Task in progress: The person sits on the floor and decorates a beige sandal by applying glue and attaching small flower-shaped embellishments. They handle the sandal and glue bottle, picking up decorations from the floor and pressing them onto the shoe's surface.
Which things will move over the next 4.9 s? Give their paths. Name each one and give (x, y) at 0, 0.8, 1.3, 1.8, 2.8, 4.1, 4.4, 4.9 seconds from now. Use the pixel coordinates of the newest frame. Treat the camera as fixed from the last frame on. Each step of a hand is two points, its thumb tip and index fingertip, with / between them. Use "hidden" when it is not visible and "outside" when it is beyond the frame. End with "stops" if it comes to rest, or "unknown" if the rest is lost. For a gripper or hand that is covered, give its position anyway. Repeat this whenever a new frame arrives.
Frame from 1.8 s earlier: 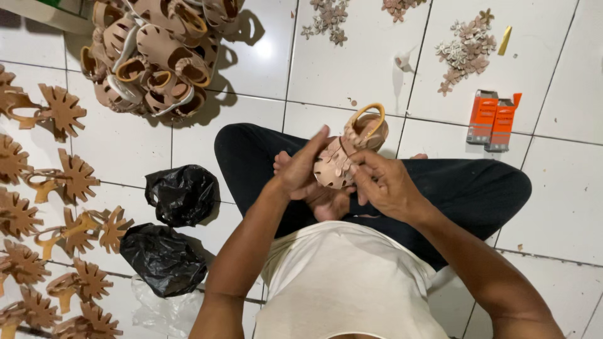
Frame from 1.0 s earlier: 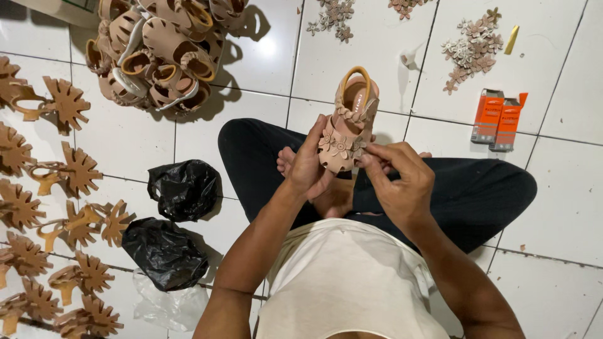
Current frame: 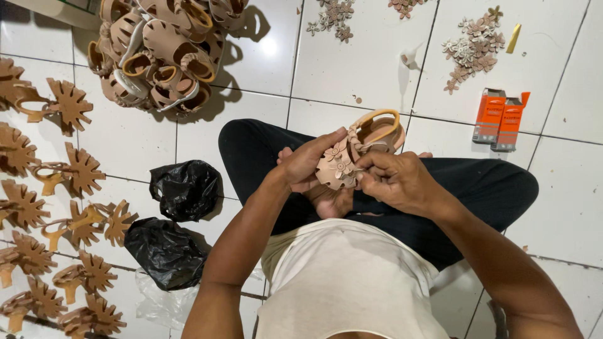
beige sandal with flower decorations: (358, 153) (348, 107) (346, 106) (338, 112) (342, 113) (350, 122) stops
small white glue bottle: (408, 59) (408, 59) (408, 59) (408, 59) (451, 119) (421, 135) stops
left hand: (339, 129)/(364, 147) (321, 101)/(356, 105) (317, 102)/(353, 105) (313, 99)/(347, 98) (313, 108)/(342, 98) (318, 115)/(353, 109) stops
right hand: (357, 177)/(354, 171) (369, 135)/(373, 113) (383, 135)/(383, 132) (401, 78)/(436, 55) (456, 124)/(459, 111) (434, 133)/(445, 129) stops

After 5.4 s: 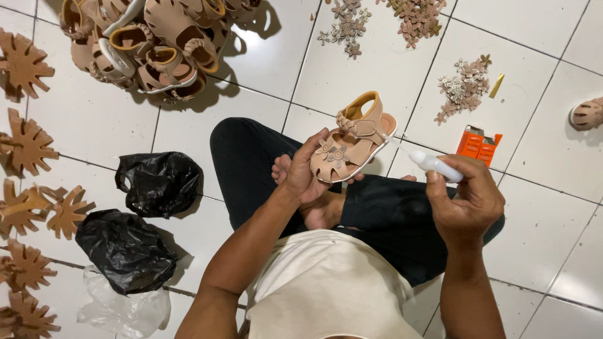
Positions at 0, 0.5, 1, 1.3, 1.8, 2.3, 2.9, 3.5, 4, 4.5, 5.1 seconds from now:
beige sandal with flower decorations: (351, 141) (350, 142) (346, 140) (326, 143) (322, 145) (333, 149) (345, 152) (355, 159) (357, 160) (357, 168) (359, 191)
small white glue bottle: (435, 166) (432, 168) (443, 161) (417, 106) (396, 82) (395, 78) stops
small beige flower embellishment: hidden hidden hidden hidden hidden (458, 108) (447, 117) (373, 151) (374, 153) (376, 162) (377, 195)
left hand: (323, 131)/(357, 136) (322, 130)/(357, 138) (317, 130)/(350, 134) (301, 131)/(332, 133) (301, 131)/(332, 138) (313, 135)/(340, 145) (325, 136)/(351, 146) (334, 142)/(361, 150) (336, 145)/(363, 149) (337, 150)/(361, 154) (349, 168)/(365, 173)
right hand: (435, 168)/(445, 162) (429, 171)/(439, 166) (442, 168)/(448, 157) (402, 108)/(409, 104) (391, 88)/(404, 77) (461, 95)/(463, 96) (458, 123)/(456, 116) (385, 159)/(386, 156) (387, 155)/(389, 156) (406, 161)/(413, 152) (382, 202)/(382, 194)

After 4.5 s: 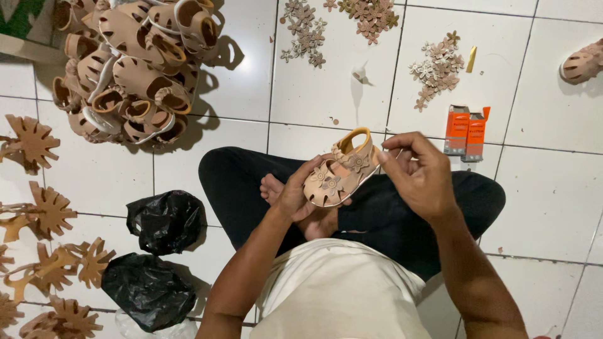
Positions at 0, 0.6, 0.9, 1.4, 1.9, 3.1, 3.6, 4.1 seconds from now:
beige sandal with flower decorations: (341, 171) (344, 194) (343, 198) (344, 198) (345, 199) (332, 175) (333, 174) (303, 149)
small beige flower embellishment: (358, 162) (363, 194) (363, 200) (366, 201) (367, 203) (350, 165) (350, 162) (317, 132)
left hand: (317, 158)/(343, 156) (331, 173)/(351, 174) (332, 175)/(354, 177) (334, 176)/(353, 179) (334, 178)/(354, 180) (316, 149)/(353, 164) (317, 151)/(353, 163) (282, 137)/(316, 136)
right hand: (380, 156)/(386, 146) (365, 201)/(364, 193) (374, 208)/(370, 200) (377, 211)/(370, 201) (378, 215)/(367, 199) (355, 168)/(359, 156) (365, 172)/(369, 168) (353, 85)/(378, 57)

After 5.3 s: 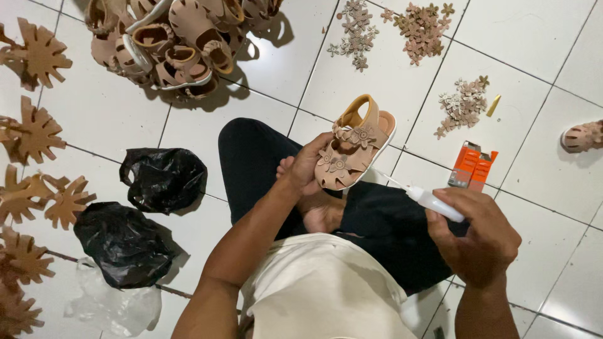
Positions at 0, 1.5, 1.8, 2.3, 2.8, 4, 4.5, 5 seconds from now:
beige sandal with flower decorations: (354, 146) (353, 152) (344, 151) (310, 142) (312, 140) (350, 145) (359, 149) (361, 153)
small white glue bottle: (435, 204) (429, 206) (431, 206) (412, 117) (394, 99) stops
small beige flower embellishment: (363, 136) (362, 142) (351, 141) (314, 130) (315, 130) (357, 132) (368, 138) (370, 144)
small pinkish-beige flower embellishment: hidden hidden hidden hidden hidden (410, 143) (373, 162) (372, 164)
left hand: (332, 133)/(353, 139) (330, 140)/(350, 147) (322, 139)/(345, 145) (292, 128)/(314, 129) (295, 126)/(316, 128) (334, 131)/(352, 136) (340, 135)/(363, 142) (343, 138)/(365, 144)
right hand: (430, 202)/(444, 192) (426, 203)/(437, 196) (430, 209)/(439, 198) (404, 115)/(412, 113) (407, 93)/(411, 86) (416, 146)/(413, 140) (384, 166)/(379, 165) (381, 168)/(383, 168)

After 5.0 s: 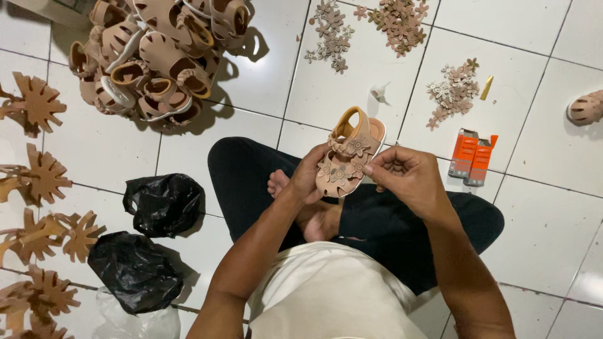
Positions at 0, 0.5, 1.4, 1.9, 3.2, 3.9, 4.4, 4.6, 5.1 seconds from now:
beige sandal with flower decorations: (350, 155) (350, 159) (350, 165) (347, 177) (363, 171) (351, 174) (356, 177) (362, 176) (373, 178)
small beige flower embellishment: (358, 145) (361, 151) (364, 158) hidden hidden hidden hidden hidden hidden
small pinkish-beige flower embellishment: (359, 167) (360, 171) (357, 178) (360, 190) hidden hidden hidden hidden hidden
left hand: (329, 142)/(353, 145) (330, 144)/(353, 148) (334, 149)/(350, 155) (345, 144)/(356, 167) (340, 143)/(354, 153) (327, 148)/(340, 155) (334, 149)/(347, 157) (340, 151)/(351, 158) (352, 151)/(362, 160)
right hand: (368, 170)/(370, 169) (371, 173)/(374, 172) (366, 180)/(375, 180) (366, 202)/(363, 171) (364, 192)/(366, 180) (351, 193)/(356, 182) (355, 196)/(361, 186) (359, 195)/(362, 184) (372, 195)/(375, 185)

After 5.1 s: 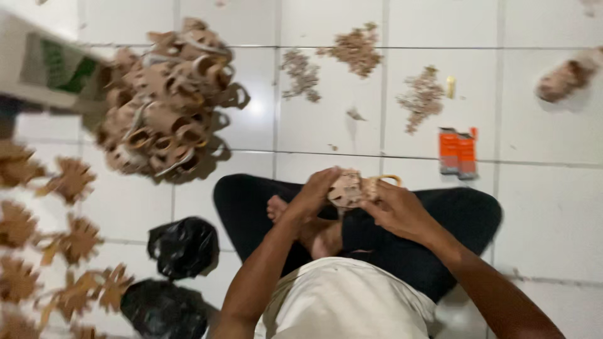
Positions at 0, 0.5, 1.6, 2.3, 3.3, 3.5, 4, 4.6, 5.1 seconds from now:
beige sandal with flower decorations: (361, 189) (470, 94) (516, 82) stops
plain beige sandal: (173, 122) (173, 122) (173, 122) (194, 119) (324, 124) (325, 122) (324, 131) (295, 125) (293, 119)
left hand: (337, 168)/(350, 176) (301, 166)/(314, 165) (323, 154)/(319, 146) (207, 111)/(197, 101) (297, 93)/(336, 92) (298, 90)/(337, 93) (299, 95)/(338, 107) (271, 111)/(305, 103) (264, 101)/(301, 91)
right hand: (362, 205)/(364, 195) (486, 87)/(492, 86) (413, 171)/(414, 160) (297, 156)/(295, 143) (346, 111)/(345, 89) (344, 105)/(342, 88) (341, 113)/(342, 108) (364, 116)/(383, 100) (349, 110)/(356, 104)

